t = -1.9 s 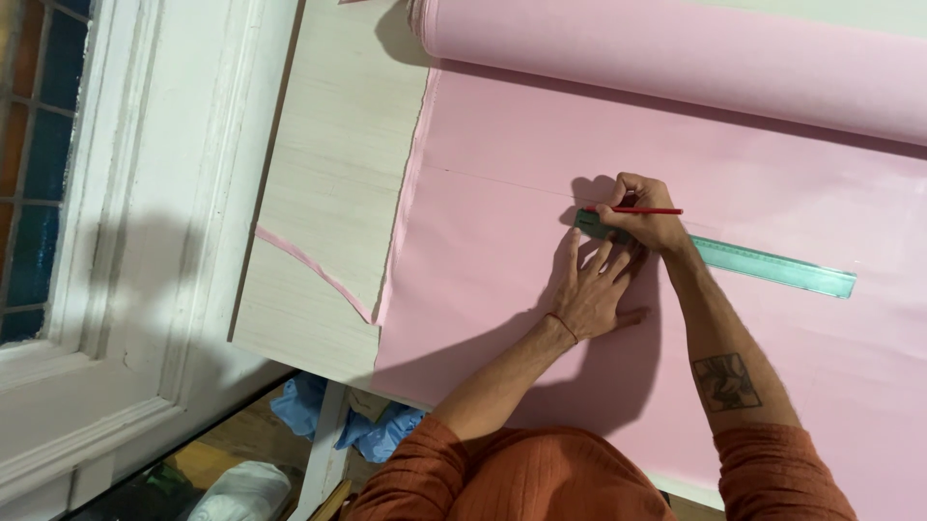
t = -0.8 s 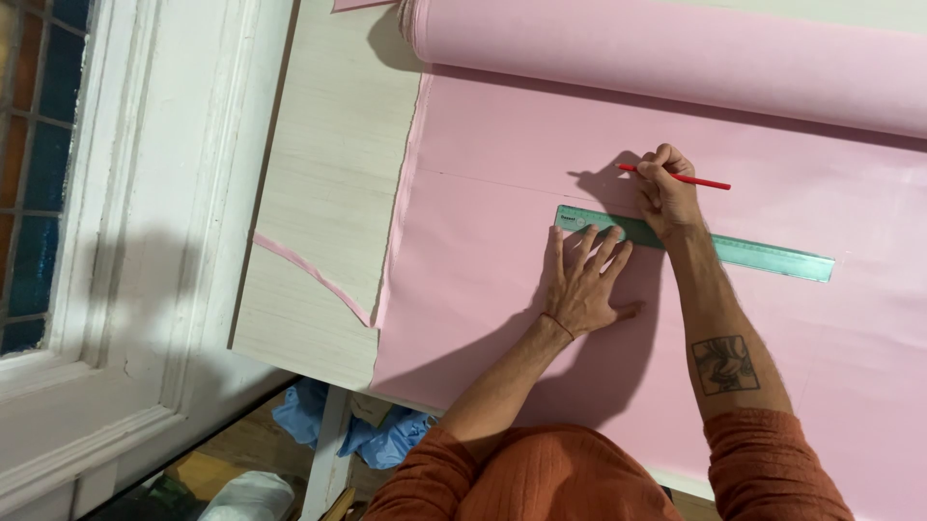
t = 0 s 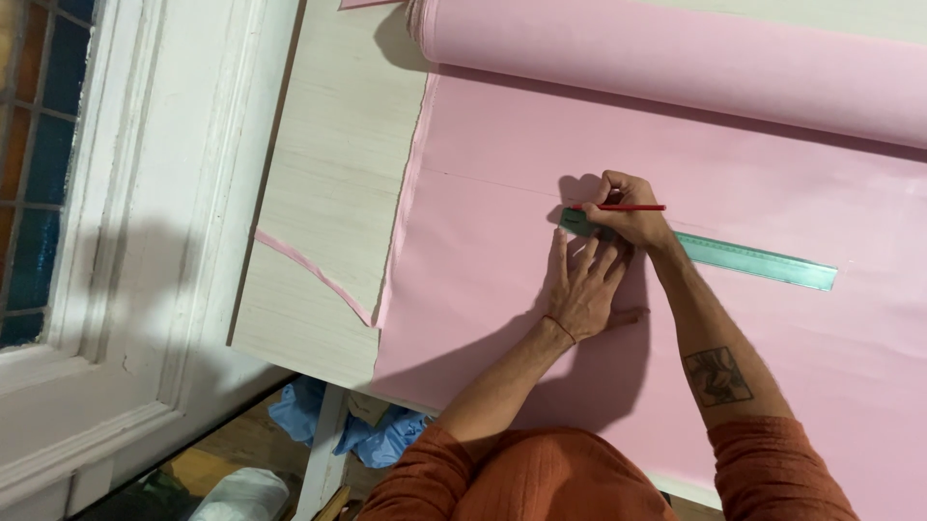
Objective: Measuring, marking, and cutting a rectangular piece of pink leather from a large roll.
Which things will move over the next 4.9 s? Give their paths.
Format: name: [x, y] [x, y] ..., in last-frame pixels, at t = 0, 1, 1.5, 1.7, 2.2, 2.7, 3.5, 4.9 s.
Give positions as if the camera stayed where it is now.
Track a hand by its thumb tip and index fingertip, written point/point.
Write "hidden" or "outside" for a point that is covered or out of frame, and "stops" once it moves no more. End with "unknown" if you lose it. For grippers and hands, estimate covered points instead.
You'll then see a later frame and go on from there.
green straight ruler: [698, 249] [698, 248] [694, 250] [694, 253] [670, 336] [665, 416] [664, 452] [670, 450]
red pencil: [621, 207] [622, 205] [618, 208] [624, 205] [765, 426] [777, 514] outside outside
left hand: [645, 305]/[624, 252] [645, 311]/[623, 253] [644, 308]/[625, 249] [645, 310]/[625, 249] [611, 391]/[607, 329] [604, 458]/[602, 410] [608, 483]/[602, 449] [608, 485]/[604, 447]
right hand: [584, 207]/[602, 207] [583, 204]/[601, 204] [584, 206]/[602, 206] [593, 200]/[606, 202] [758, 374]/[746, 367] [764, 473]/[800, 467] [779, 501]/[798, 490] [787, 501]/[804, 488]

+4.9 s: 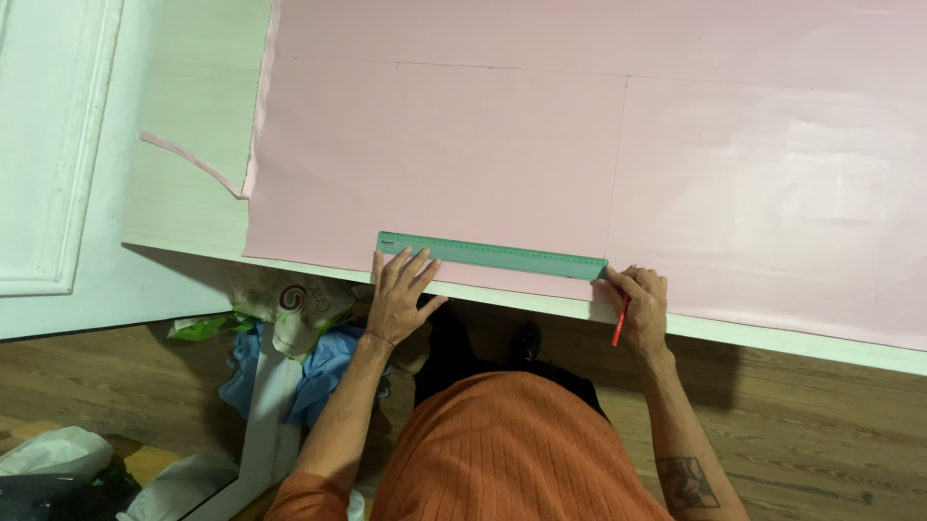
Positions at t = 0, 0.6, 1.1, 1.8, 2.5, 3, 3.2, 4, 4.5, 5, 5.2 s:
green straight ruler: [492, 256] [480, 256] [478, 254] [474, 254] stops
red pencil: [621, 314] [581, 269] [411, 226] [410, 226] [424, 199] [449, 192] [448, 192] [429, 200] [399, 224] stops
left hand: [447, 301]/[438, 264] [437, 310]/[429, 257] [417, 311]/[416, 277] [410, 310]/[414, 281] [412, 313]/[411, 268] [411, 312]/[406, 257] [412, 311]/[409, 259] [415, 313]/[413, 265] [406, 312]/[402, 284] stops
right hand: [598, 285]/[608, 269] [563, 230]/[558, 237] [379, 227]/[393, 227] [381, 227]/[394, 226] [394, 197]/[403, 200] [428, 171]/[436, 185] [428, 172]/[436, 185] [397, 196]/[401, 198] [372, 226]/[383, 226] stops

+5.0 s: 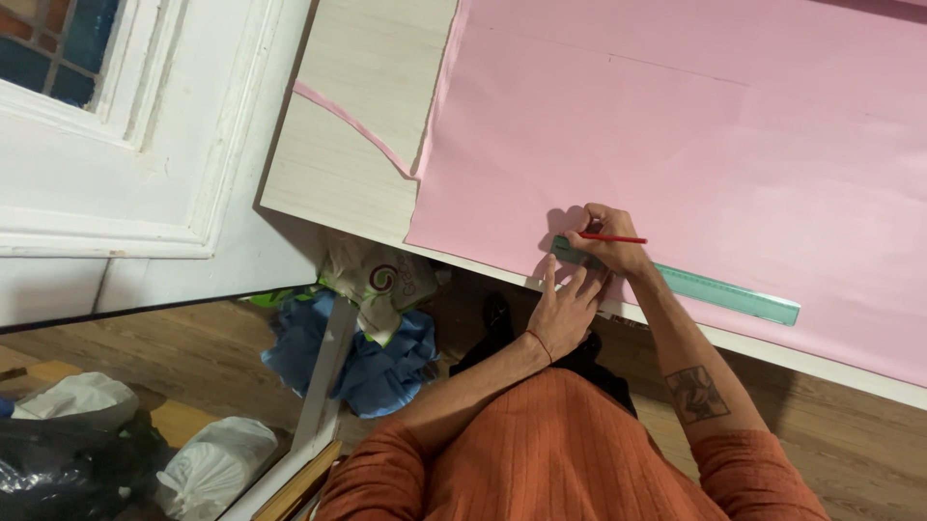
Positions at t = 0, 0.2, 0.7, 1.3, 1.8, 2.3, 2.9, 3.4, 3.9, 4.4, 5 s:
green straight ruler: [676, 281] [674, 279] [676, 280] [601, 270] [557, 163] [566, 167] stops
red pencil: [605, 237] [602, 236] [605, 234] [703, 230] [734, 285] [733, 280] [730, 281] [731, 280] [729, 273] [691, 194] [642, 83]
left hand: [585, 332]/[588, 298] [586, 324]/[582, 300] [586, 322]/[577, 310] [572, 298]/[558, 234] [563, 174]/[573, 102] [558, 194]/[580, 106] stops
right hand: [569, 232]/[583, 235] [568, 232]/[584, 236] [569, 231]/[583, 234] [668, 208]/[684, 219] [706, 256]/[717, 267] [704, 248]/[714, 257] [701, 252]/[712, 261] [700, 250]/[712, 259] [698, 242]/[708, 251] [660, 171]/[667, 177] [634, 62]/[635, 70]

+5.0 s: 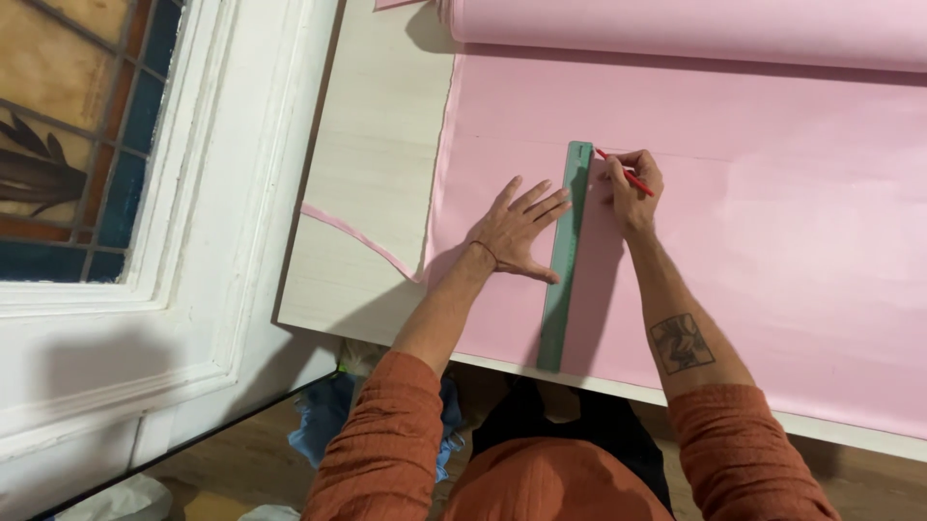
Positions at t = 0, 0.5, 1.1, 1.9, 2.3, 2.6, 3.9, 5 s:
green straight ruler: [565, 256] [565, 255] [562, 256] [472, 256] [472, 265] stops
red pencil: [624, 172] [623, 226] [658, 408] [646, 426] [766, 491] outside outside outside
left hand: [559, 288]/[566, 201] [558, 286]/[567, 200] [554, 293]/[563, 207] [528, 352]/[520, 320] [764, 507]/[766, 487] outside outside outside
right hand: [614, 155]/[616, 160] [607, 207]/[603, 211] [636, 394]/[636, 385] [635, 430]/[633, 418] [777, 510]/[774, 495] outside outside outside

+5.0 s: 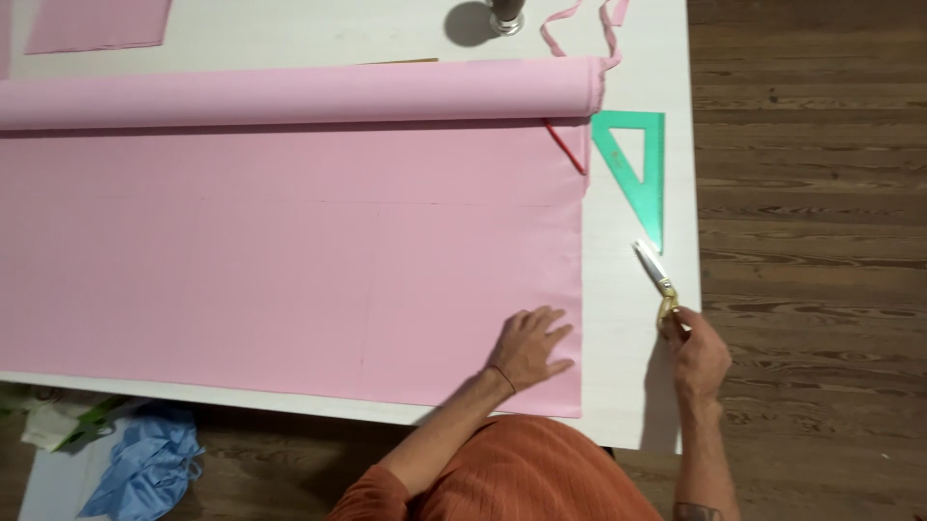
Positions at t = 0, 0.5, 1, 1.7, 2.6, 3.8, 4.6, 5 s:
gold-handled scissors: [663, 289] [659, 331] [754, 357] [793, 334] [639, 202] [640, 182] stops
left hand: [570, 363]/[564, 327] [551, 445]/[559, 387] [604, 394]/[579, 359] [631, 342]/[609, 336] [603, 216]/[594, 213] [600, 209]/[598, 203] stops
right hand: [669, 325]/[677, 313] [658, 353]/[669, 341] [766, 350]/[718, 352] [790, 318]/[761, 351] [642, 200]/[665, 220] [640, 181]/[659, 204] [640, 190]/[657, 208] [639, 191]/[651, 214]

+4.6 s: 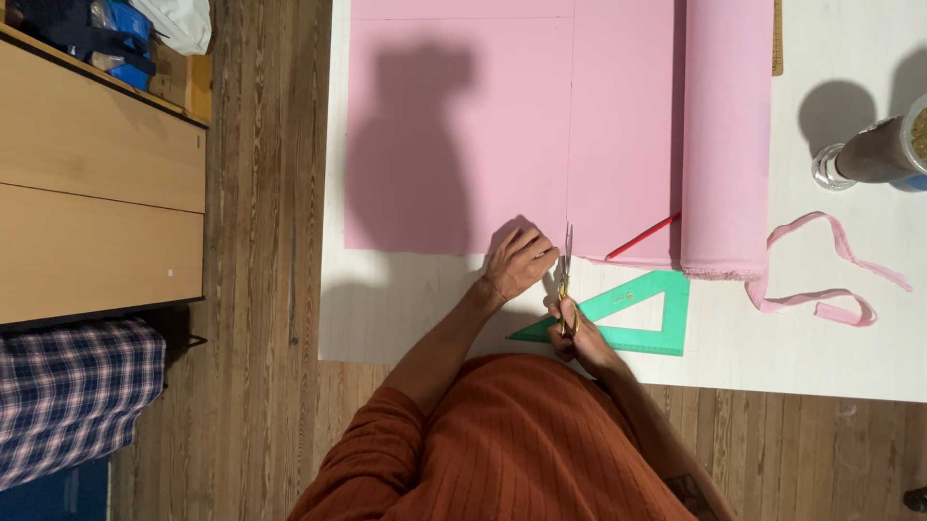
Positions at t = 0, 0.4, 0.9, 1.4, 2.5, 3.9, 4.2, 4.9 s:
gold-handled scissors: [563, 282] [564, 281] [565, 277] [566, 264] [569, 236] [573, 181] [573, 165] [575, 137]
right hand: [568, 296]/[552, 320] [568, 296]/[547, 315] [572, 289]/[553, 311] [571, 278]/[549, 292] [575, 243]/[556, 269] [580, 186]/[565, 214] [578, 172]/[561, 198] [579, 145]/[569, 175]

